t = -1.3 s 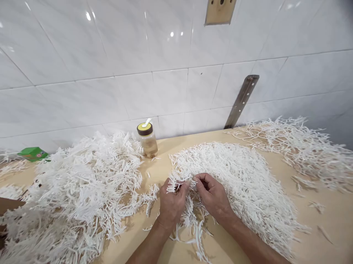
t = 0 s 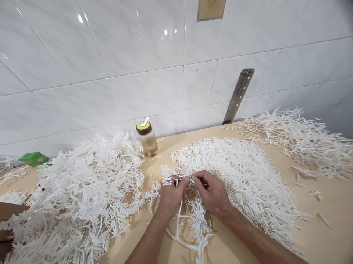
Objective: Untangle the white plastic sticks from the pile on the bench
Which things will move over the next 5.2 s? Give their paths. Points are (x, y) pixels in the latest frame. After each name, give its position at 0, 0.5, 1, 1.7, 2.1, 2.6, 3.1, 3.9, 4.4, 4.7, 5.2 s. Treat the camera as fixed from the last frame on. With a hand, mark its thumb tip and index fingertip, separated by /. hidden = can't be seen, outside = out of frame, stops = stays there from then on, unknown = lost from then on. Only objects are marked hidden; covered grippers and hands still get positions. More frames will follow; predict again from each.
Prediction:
left hand: (190, 176)/(189, 184) (186, 175)/(183, 175) (187, 176)/(184, 177) (190, 178)/(189, 178) (187, 178)/(186, 178) (186, 177)/(184, 180) (187, 176)/(186, 179) (186, 176)/(185, 182) (186, 175)/(185, 182) (185, 176)/(185, 182) (190, 178)/(188, 182)

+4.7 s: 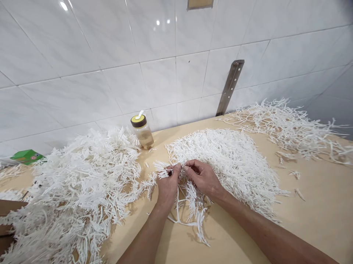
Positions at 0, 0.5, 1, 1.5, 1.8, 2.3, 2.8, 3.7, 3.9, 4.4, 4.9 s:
left hand: (180, 164)/(180, 170) (184, 166)/(183, 170) (183, 167)/(180, 171) (179, 163)/(179, 162) (182, 163)/(181, 163) (183, 163)/(183, 164) (183, 164)/(183, 170) (183, 167)/(181, 170) (179, 164)/(177, 168) (181, 165)/(178, 168) (183, 167)/(183, 168)
right hand: (185, 168)/(185, 168) (188, 167)/(188, 169) (191, 167)/(192, 169) (187, 165)/(184, 169) (185, 170)/(183, 170) (185, 167)/(186, 174) (186, 168)/(188, 172) (187, 169)/(189, 170) (186, 166)/(188, 169) (184, 168)/(185, 174) (187, 168)/(186, 172)

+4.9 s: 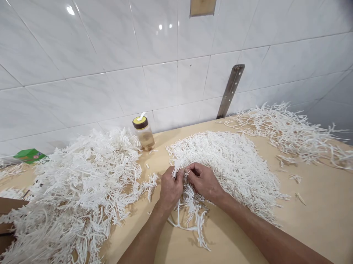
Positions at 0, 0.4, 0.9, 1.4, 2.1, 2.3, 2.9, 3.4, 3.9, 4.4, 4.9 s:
left hand: (183, 169)/(183, 170) (181, 168)/(180, 170) (179, 164)/(174, 171) (181, 165)/(178, 172) (183, 167)/(179, 173) (183, 168)/(180, 173) (182, 168)/(180, 171) (180, 166)/(177, 176) (181, 166)/(177, 174) (182, 166)/(180, 180) (187, 170)/(185, 185)

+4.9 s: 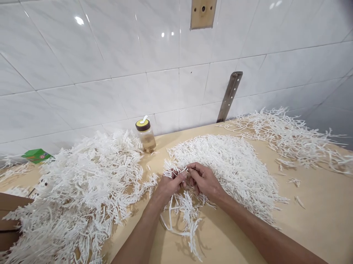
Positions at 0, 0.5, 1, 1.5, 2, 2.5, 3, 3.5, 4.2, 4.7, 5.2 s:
left hand: (187, 171)/(186, 186) (191, 174)/(186, 185) (181, 166)/(178, 174) (182, 167)/(180, 175) (183, 167)/(180, 176) (183, 167)/(180, 176) (183, 168)/(180, 176) (176, 164)/(174, 174) (183, 168)/(178, 177) stops
right hand: (189, 170)/(186, 171) (188, 168)/(189, 175) (187, 170)/(190, 178) (182, 176)/(184, 177) (184, 174)/(186, 177) (184, 173)/(185, 177) (184, 174)/(187, 178) (185, 178)/(186, 180) (184, 173)/(185, 178) (185, 174)/(187, 178) (187, 176)/(187, 179)

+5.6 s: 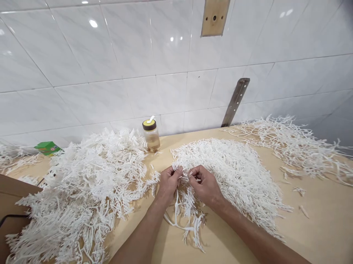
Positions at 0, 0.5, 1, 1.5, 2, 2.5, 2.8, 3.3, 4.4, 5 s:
white plastic branched sprig: (188, 203) (187, 202) (187, 202) (188, 203) (189, 205) (189, 206) (188, 204) (188, 204) (191, 207) (193, 212)
right hand: (188, 176)/(191, 178) (191, 170)/(194, 174) (188, 172)/(185, 172) (188, 172)/(189, 177) (189, 171)/(190, 176) (186, 178)/(186, 181) (192, 169)/(193, 173) (189, 170)/(187, 176) (188, 172)/(191, 178) (192, 174)/(191, 177)

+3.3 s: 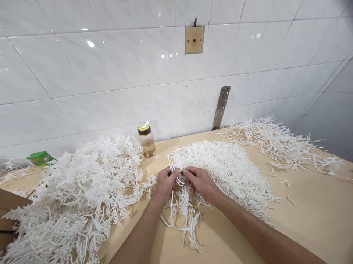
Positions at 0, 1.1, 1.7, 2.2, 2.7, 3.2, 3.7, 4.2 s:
white plastic branched sprig: (184, 203) (187, 207) (189, 211) stops
left hand: (181, 168)/(179, 174) (181, 170)/(179, 177) (181, 173)/(179, 181) (181, 178)/(179, 182) (182, 171)/(181, 178) stops
right hand: (183, 170)/(182, 177) (183, 172)/(186, 178) (186, 174)/(186, 177) (187, 176)/(188, 180) (188, 168)/(190, 173) (184, 172)/(185, 177) (185, 173)/(185, 175) (189, 169)/(190, 170)

